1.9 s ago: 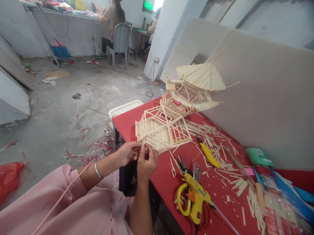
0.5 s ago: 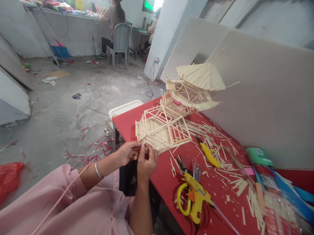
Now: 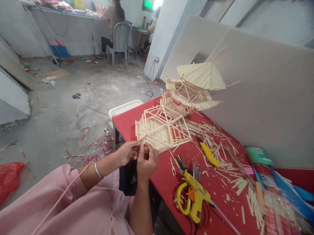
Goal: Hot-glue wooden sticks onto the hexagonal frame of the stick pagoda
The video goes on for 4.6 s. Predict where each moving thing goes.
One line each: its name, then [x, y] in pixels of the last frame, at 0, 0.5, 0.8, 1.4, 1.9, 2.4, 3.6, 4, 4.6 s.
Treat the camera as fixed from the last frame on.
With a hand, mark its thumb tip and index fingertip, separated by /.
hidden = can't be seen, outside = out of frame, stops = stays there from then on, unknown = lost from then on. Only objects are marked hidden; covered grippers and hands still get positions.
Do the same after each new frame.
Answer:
yellow hot glue gun: [197, 193] [197, 193] [197, 193] [197, 193] [197, 193] [197, 193] [197, 193] [197, 190] [211, 186]
thin wooden stick: [140, 142] [141, 144] [146, 147] [147, 157] [143, 149] [141, 146] [144, 150] [163, 172] hidden
short wooden stick piece: hidden hidden hidden [174, 169] [161, 166] [160, 167] [147, 149] [167, 173] hidden
left hand: [140, 144]/[142, 147] [140, 144]/[142, 146] [144, 146]/[146, 148] [151, 158]/[152, 162] [146, 149]/[147, 152] [146, 148]/[146, 151] [149, 149]/[140, 155] [166, 172]/[160, 175] [188, 196]/[185, 199]
right hand: [143, 146]/[145, 143] [145, 148]/[146, 143] [150, 153]/[148, 148] [177, 177]/[174, 176] [163, 170]/[162, 172] [161, 170]/[160, 169] [145, 156]/[144, 151] [188, 195]/[199, 193] [205, 197]/[216, 195]

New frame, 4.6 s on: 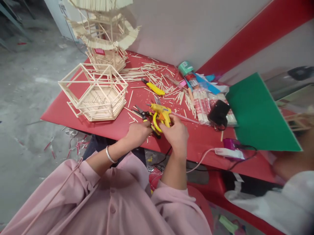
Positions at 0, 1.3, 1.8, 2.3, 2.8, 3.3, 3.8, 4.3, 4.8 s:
yellow hot glue gun: [162, 114] [152, 117] [152, 117] [152, 117] [152, 117] [152, 117] [152, 117] [152, 117] [157, 118]
thin wooden stick: hidden [92, 125] [94, 124] [93, 123] [93, 122] [92, 123] [92, 123] [94, 123] [103, 123]
short wooden stick piece: hidden [93, 123] [95, 121] [94, 120] [94, 120] [93, 120] [94, 120] [97, 122] [106, 121]
left hand: [151, 132]/[151, 135] [93, 121]/[92, 125] [92, 123]/[92, 124] [93, 120]/[92, 124] [90, 120]/[92, 121] [90, 119]/[92, 122] [91, 120]/[93, 122] [96, 122]/[96, 130] [107, 121]/[107, 123]
right hand: [161, 123]/[167, 117] [99, 128]/[95, 124] [100, 127]/[96, 122] [98, 124]/[94, 120] [97, 123]/[94, 118] [98, 125]/[92, 118] [96, 124]/[93, 119] [99, 128]/[96, 123] [159, 126]/[163, 120]

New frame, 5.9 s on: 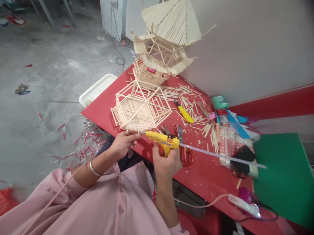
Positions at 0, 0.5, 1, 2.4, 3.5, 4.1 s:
yellow hot glue gun: [164, 142] [162, 140] [164, 141] [170, 144] [185, 154] [185, 154]
right hand: [157, 143]/[166, 143] [158, 143]/[163, 144] [159, 144]/[163, 146] [159, 145]/[168, 148] [142, 139]/[141, 133] [141, 137]/[141, 133]

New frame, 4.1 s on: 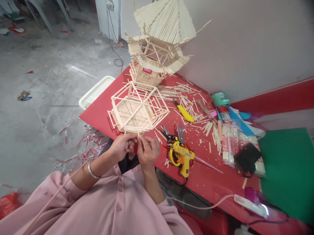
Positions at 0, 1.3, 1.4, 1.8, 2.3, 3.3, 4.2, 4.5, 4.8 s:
left hand: [136, 135]/[136, 140] [136, 135]/[135, 142] [136, 135]/[135, 142] [135, 136]/[134, 142] [134, 142]/[139, 139] stops

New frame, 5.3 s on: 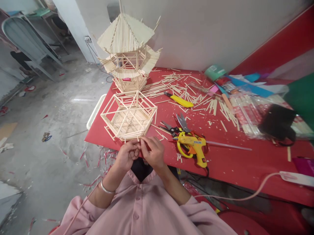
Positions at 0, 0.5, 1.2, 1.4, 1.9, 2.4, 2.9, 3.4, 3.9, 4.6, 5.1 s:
left hand: [137, 147]/[141, 141] [138, 147]/[141, 144] [138, 147]/[141, 144] [138, 146]/[141, 145] [137, 140]/[139, 146] [138, 140]/[139, 145] [138, 140]/[139, 146] [138, 140]/[139, 146] [137, 140]/[139, 146] [138, 140]/[139, 146] [137, 140]/[140, 149]

